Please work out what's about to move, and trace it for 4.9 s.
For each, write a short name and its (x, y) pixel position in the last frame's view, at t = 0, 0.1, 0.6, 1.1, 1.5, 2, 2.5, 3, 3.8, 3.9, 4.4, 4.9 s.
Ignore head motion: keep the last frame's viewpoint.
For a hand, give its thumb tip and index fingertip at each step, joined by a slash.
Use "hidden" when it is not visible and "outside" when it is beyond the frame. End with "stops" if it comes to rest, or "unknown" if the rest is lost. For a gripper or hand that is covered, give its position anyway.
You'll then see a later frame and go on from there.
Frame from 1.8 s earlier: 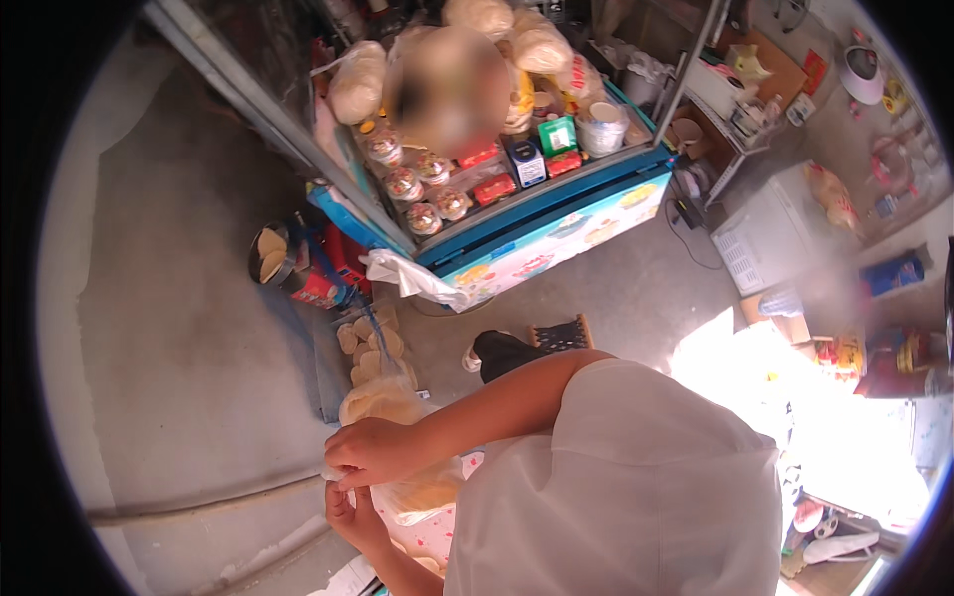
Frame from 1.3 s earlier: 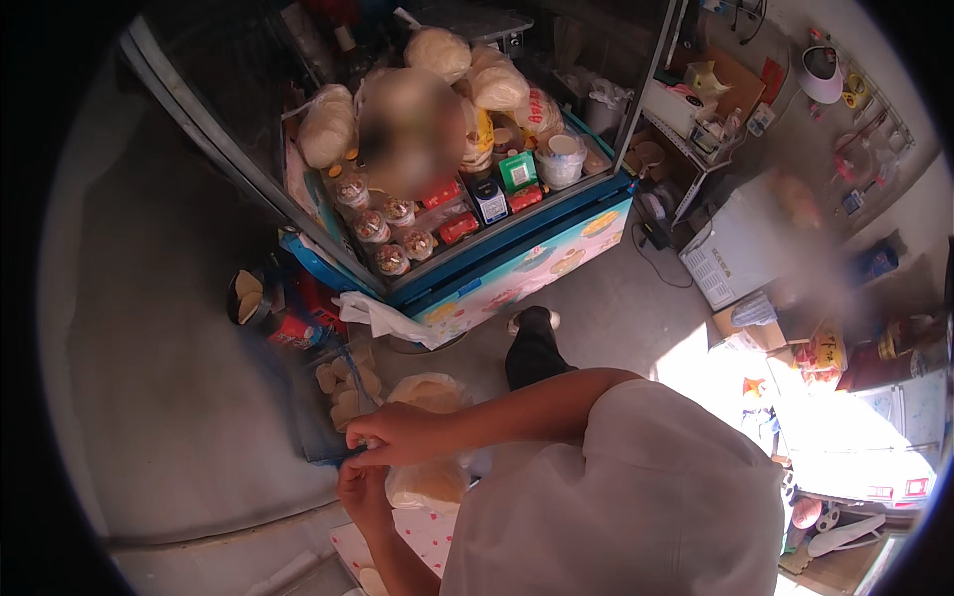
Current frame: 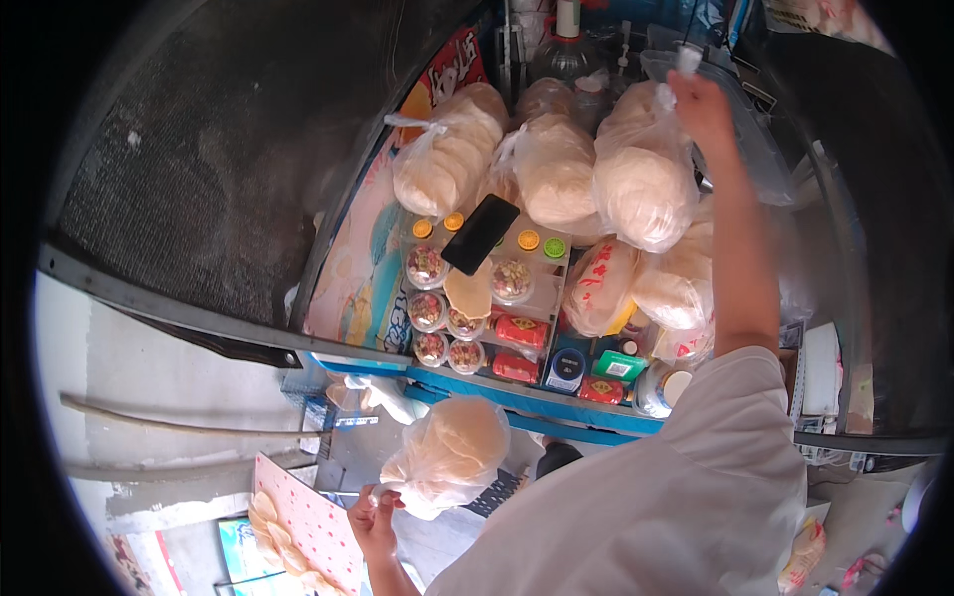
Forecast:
clear bag of round crackers: (450, 451) (452, 453) (406, 524) (416, 585) (413, 570) (420, 557) (440, 547) (431, 528) (436, 543) (436, 547) (443, 566) hidden
clear bag of round crackers: (644, 167) (655, 149) (563, 348) (459, 479) (452, 510) (442, 509) (414, 492) (408, 470) (429, 483) (432, 489) (444, 493) (484, 386)
clear bag of round crackers: (678, 280) (678, 280) (678, 280) (678, 280) (678, 280) (678, 280) (678, 280) (687, 255) (634, 350) (640, 353) (803, 224) (704, 76)
left hand: (389, 494)/(395, 493) (394, 498)/(395, 489) (394, 531)/(384, 510) (432, 562)/(414, 544) (431, 543)/(424, 537) (414, 541)/(407, 532) (386, 537)/(380, 533) (375, 532)/(368, 528) (381, 539)/(372, 531) (382, 540)/(374, 533) (374, 537)/(364, 527) (386, 480)/(373, 468)
right hand: (672, 74)/(677, 91) (691, 72)/(690, 91) (558, 274)/(544, 284) (444, 504)/(425, 487) (446, 536)/(411, 525) (451, 534)/(417, 509) (645, 255)/(655, 224) (658, 219)/(660, 213) (699, 268)/(681, 254) (714, 273)/(694, 260) (837, 129)/(825, 127) (770, 71)/(764, 63)

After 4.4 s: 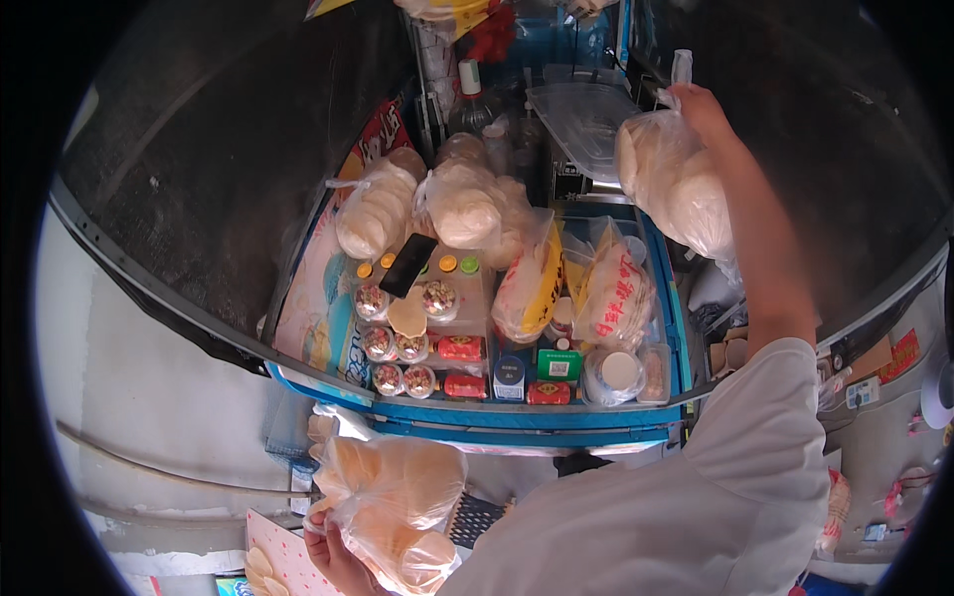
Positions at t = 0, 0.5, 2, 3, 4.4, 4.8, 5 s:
clear bag of round crackers: (402, 554) hidden (439, 385) hidden hidden (404, 582) outside
clear bag of round crackers: (394, 480) (413, 382) (467, 292) (400, 448) (409, 459) (405, 526) (419, 562)
clear bag of round crackers: (678, 182) (581, 97) (571, 56) hidden (560, 78) (550, 112) (540, 229)
left hand: (332, 523)/(323, 515) (334, 457)/(325, 450) (380, 338)/(366, 322) (423, 411)/(394, 389) (350, 509)/(335, 497) (372, 579)/(358, 570) outside/(373, 590)
right hand: (670, 85)/(665, 90) (636, 71)/(630, 66) (445, 356)/(406, 311) (466, 367)/(448, 348) (595, 106)/(607, 96) (637, 95)/(631, 84) (647, 138)/(630, 127)

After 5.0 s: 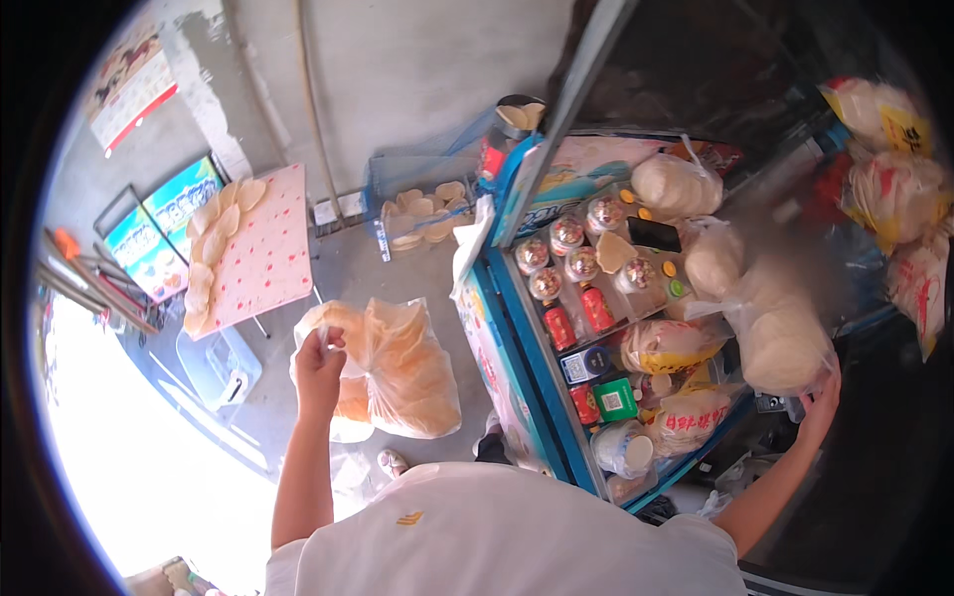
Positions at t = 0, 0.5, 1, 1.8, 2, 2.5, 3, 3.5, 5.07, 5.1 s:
clear bag of round crackers: (340, 390) (212, 449) (147, 420) (169, 344) (177, 346) (186, 342) (198, 343) (195, 339) (200, 351) (200, 351)
clear bag of round crackers: (405, 370) (264, 462) (173, 442) (183, 365) (192, 363) (200, 354) (211, 357) (205, 351) (208, 371) (208, 371)
clear bag of round crackers: (780, 331) (278, 385) (218, 370) (201, 360) (194, 386) (182, 368) (200, 383) (229, 384) (218, 389) (218, 389)
left hand: (338, 355)/(339, 335) (234, 444)/(226, 424) (162, 438)/(160, 421) (173, 369)/(178, 358) (183, 365)/(188, 356) (193, 356)/(198, 346) (200, 349)/(204, 343) (193, 355)/(196, 343) (217, 472)/(219, 471) (218, 464)/(220, 464)
right hand: (837, 369)/(834, 354) (401, 313)/(397, 293) (280, 332)/(281, 327) (227, 388)/(228, 375) (215, 405)/(216, 395) (196, 389)/(194, 378) (214, 375)/(216, 375) (242, 357)/(245, 361) (391, 582)/(399, 588) (397, 581)/(404, 586)

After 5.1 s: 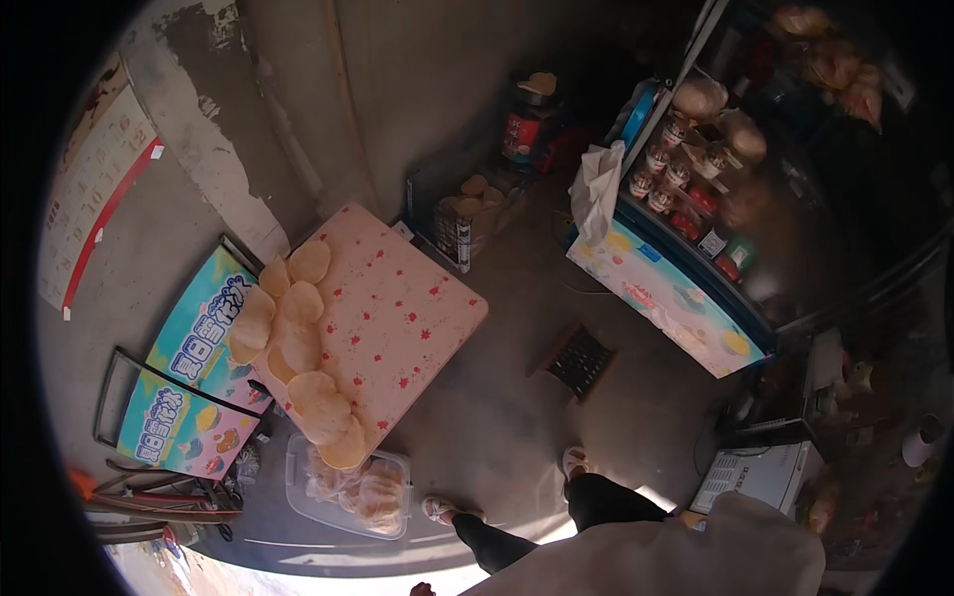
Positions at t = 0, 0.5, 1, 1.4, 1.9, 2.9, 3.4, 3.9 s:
clear bag of round crackers: (699, 97) (699, 97) (699, 97) (699, 97) (706, 97) (746, 189) (705, 240) (631, 264)
clear bag of round crackers: (742, 137) (742, 137) (742, 137) (742, 137) (746, 138) (762, 168) (697, 196) (617, 229)
left hand: (447, 576)/(444, 574) (478, 465)/(465, 459) (642, 228)/(635, 216) (718, 108)/(713, 99) (704, 88)/(697, 80) (749, 175)/(765, 161) (704, 213)/(707, 192) (633, 242)/(627, 220)
right hand: (719, 489)/(721, 492) (657, 309)/(655, 301) (751, 212)/(752, 210) (742, 121)/(753, 119) (757, 122)/(760, 128) (775, 158)/(774, 157) (703, 183)/(700, 180) (719, 125)/(721, 119)

